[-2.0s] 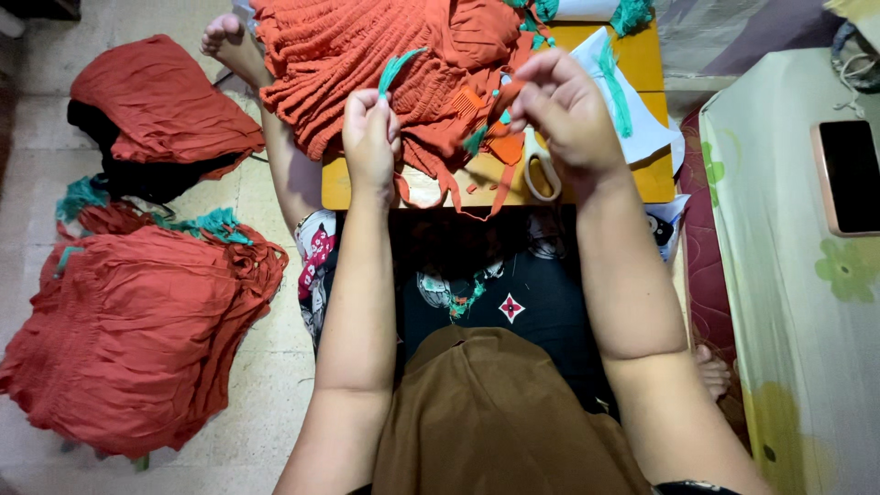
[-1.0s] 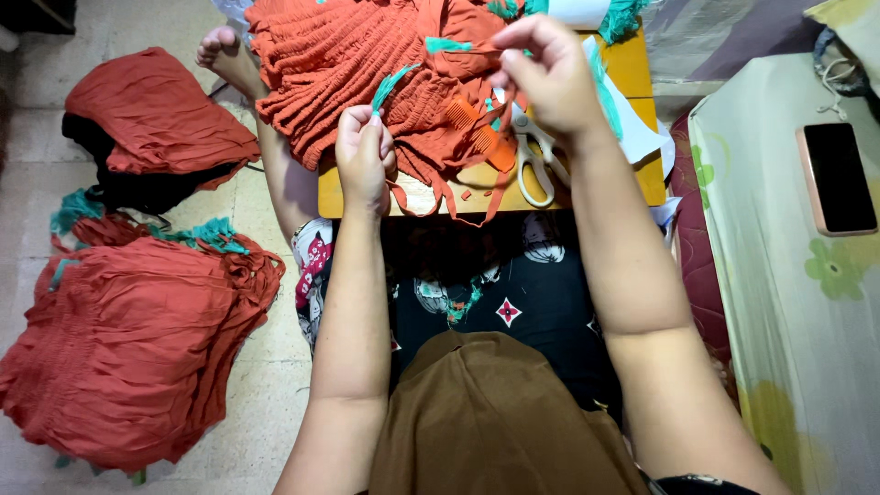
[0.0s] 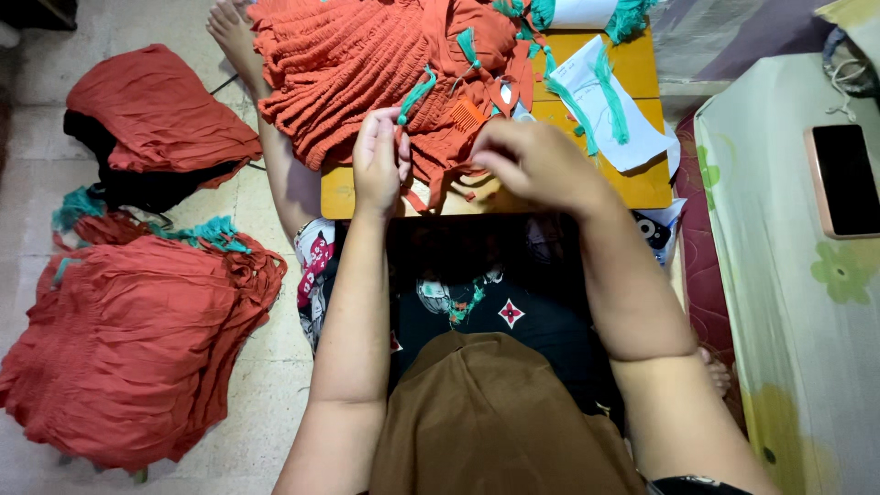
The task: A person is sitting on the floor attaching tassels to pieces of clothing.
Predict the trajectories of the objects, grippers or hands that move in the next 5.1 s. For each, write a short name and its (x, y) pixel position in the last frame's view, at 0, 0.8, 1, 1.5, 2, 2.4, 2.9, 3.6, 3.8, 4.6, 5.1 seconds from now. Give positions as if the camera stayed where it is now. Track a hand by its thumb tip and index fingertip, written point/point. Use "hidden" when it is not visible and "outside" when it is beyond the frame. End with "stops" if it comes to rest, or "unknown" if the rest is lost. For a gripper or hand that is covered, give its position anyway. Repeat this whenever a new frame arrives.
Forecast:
long teal tassel on an orange strap: (415, 96) (434, 111) stops
teal yarn bundle: (576, 113) hidden hidden hidden (561, 84) (487, 99) (408, 98) (462, 134) (480, 153) (449, 138) (458, 139)
orange fabric strap: (465, 154) (488, 139) (506, 146) (516, 151) (519, 158) stops
left hand: (386, 121)/(401, 114) (474, 146)/(473, 150) (484, 160)/(474, 170) (485, 173)/(478, 178) (477, 151)/(483, 144) (491, 106)/(503, 114) (405, 87)/(419, 98) (497, 151)/(489, 142) (502, 158)/(500, 153) (460, 145)/(463, 145) (473, 149)/(475, 137)
right hand: (477, 158)/(478, 153) (494, 126)/(496, 121) (523, 119)/(521, 116) (554, 91)/(563, 100) (558, 56)/(562, 55) (505, 87)/(493, 81) (459, 165)/(462, 166) (506, 147)/(513, 150) (506, 149)/(518, 154) (480, 135)/(482, 147) (479, 143)/(480, 146)

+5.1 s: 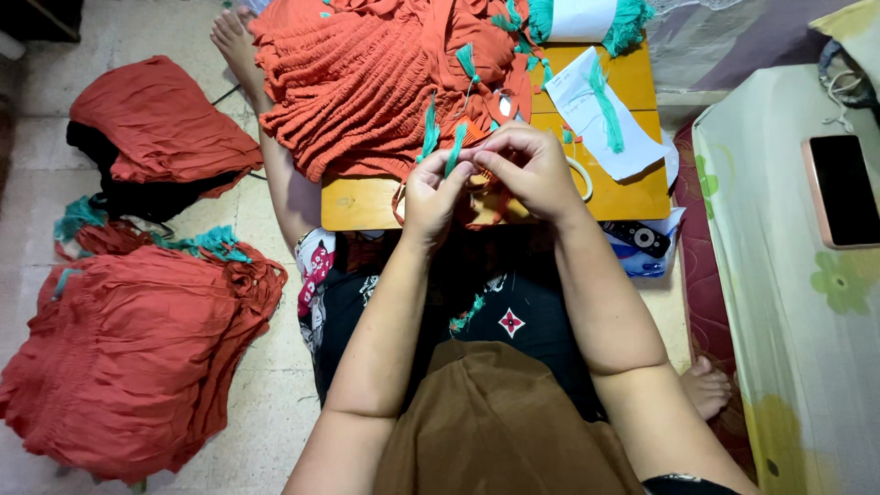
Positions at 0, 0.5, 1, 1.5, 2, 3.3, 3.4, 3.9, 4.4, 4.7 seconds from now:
teal yarn bundle: (455, 151) (461, 153) (455, 149) (447, 141) (419, 141) (419, 143) (422, 144) (431, 146) (444, 151) (453, 154)
left hand: (470, 161)/(472, 149) (475, 159)/(474, 163) (464, 156)/(467, 157) (457, 153)/(457, 154) (429, 145)/(427, 159) (442, 150)/(445, 154) (447, 153)/(447, 158) (459, 160)/(461, 160) (473, 162)/(473, 163) (478, 166)/(473, 174)
right hand: (476, 156)/(477, 159) (483, 149)/(483, 155) (481, 155)/(483, 159) (481, 152)/(480, 160) (573, 107)/(577, 116) (590, 49)/(592, 40) (583, 53)/(576, 27) (472, 153)/(453, 130) (484, 161)/(481, 169) (507, 144)/(501, 144)

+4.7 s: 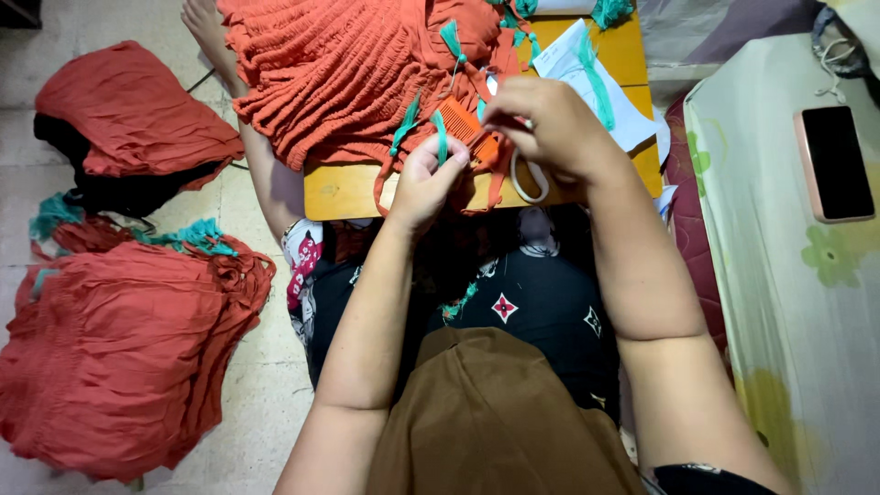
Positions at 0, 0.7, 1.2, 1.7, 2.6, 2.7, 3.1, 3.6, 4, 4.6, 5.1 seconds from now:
teal yarn bundle: (441, 139) (434, 145) (469, 172) (481, 147) (434, 123) (431, 108) (425, 120) (425, 118) (477, 131) (487, 141) (474, 144)
left hand: (467, 152)/(462, 160) (426, 137)/(460, 156) (412, 116)/(499, 110) (479, 166)/(494, 185) (430, 116)/(465, 111) (441, 119)/(475, 117) (424, 111)/(457, 102) (427, 116)/(463, 113) (480, 155)/(494, 178) (486, 159)/(491, 167) (462, 150)/(477, 170)
right hand: (497, 128)/(490, 127) (629, 71)/(613, 73) (470, 145)/(451, 122) (491, 94)/(476, 95) (461, 138)/(454, 129) (449, 147)/(450, 136) (490, 112)/(478, 109) (513, 120)/(509, 114) (519, 143)/(513, 96) (502, 113)/(488, 116) (513, 131)/(507, 110)

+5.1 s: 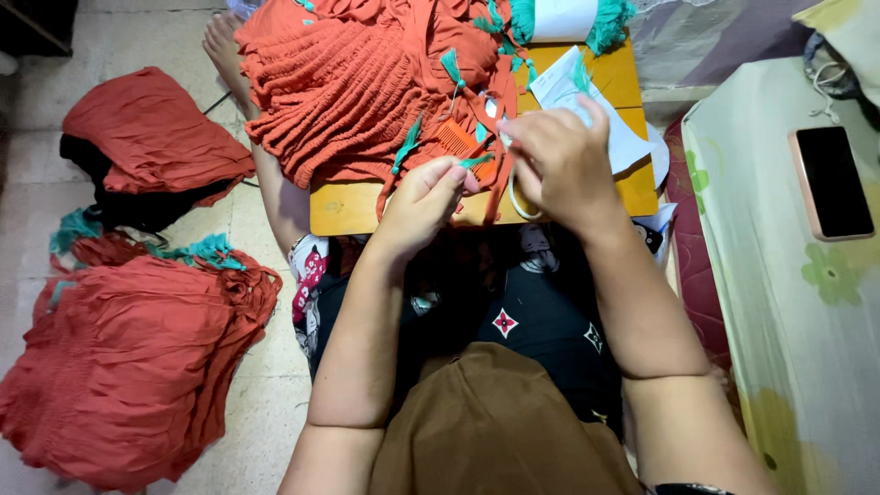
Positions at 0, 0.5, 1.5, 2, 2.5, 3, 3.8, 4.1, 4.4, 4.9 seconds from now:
teal yarn bundle: (474, 161) (477, 163) (473, 163) (470, 160) (472, 166) (489, 137) (539, 115) (498, 144) (486, 154) (486, 159)
left hand: (463, 167)/(477, 186) (469, 170)/(483, 192) (468, 165)/(478, 140) (470, 165)/(496, 171) (472, 172)/(483, 186) (494, 151)/(503, 153) (461, 108)/(457, 99) (474, 148)/(479, 149) (489, 166)/(485, 162) (483, 163)/(473, 163)
right hand: (513, 149)/(506, 129) (481, 155)/(473, 134) (477, 155)/(466, 153) (469, 157)/(469, 140) (497, 166)/(477, 155) (498, 135)/(493, 132) (551, 101)/(549, 100) (505, 131)/(504, 129) (491, 153)/(487, 148) (513, 132)/(478, 153)

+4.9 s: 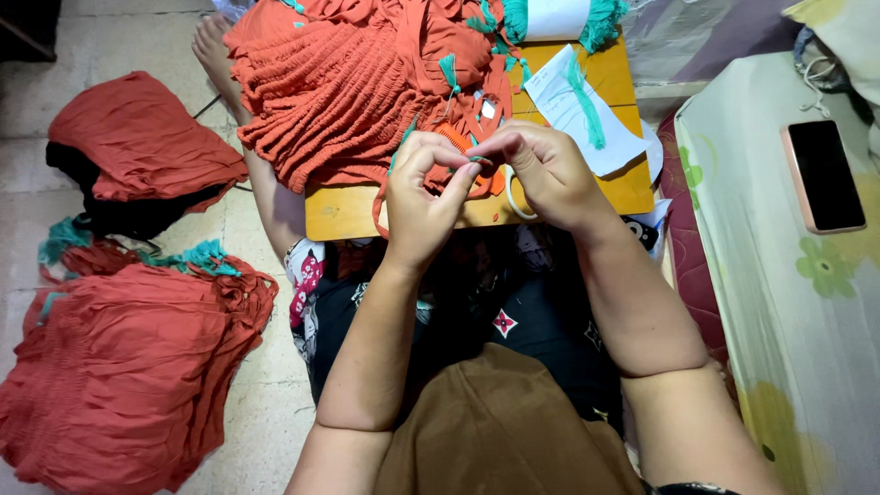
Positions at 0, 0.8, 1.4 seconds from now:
teal yarn bundle: (480, 161) (485, 181) (484, 190)
left hand: (477, 165)/(467, 165) (480, 179)/(479, 176) (475, 190)/(484, 186)
right hand: (506, 133)/(472, 155) (483, 185)/(491, 172) (486, 195)/(483, 157)

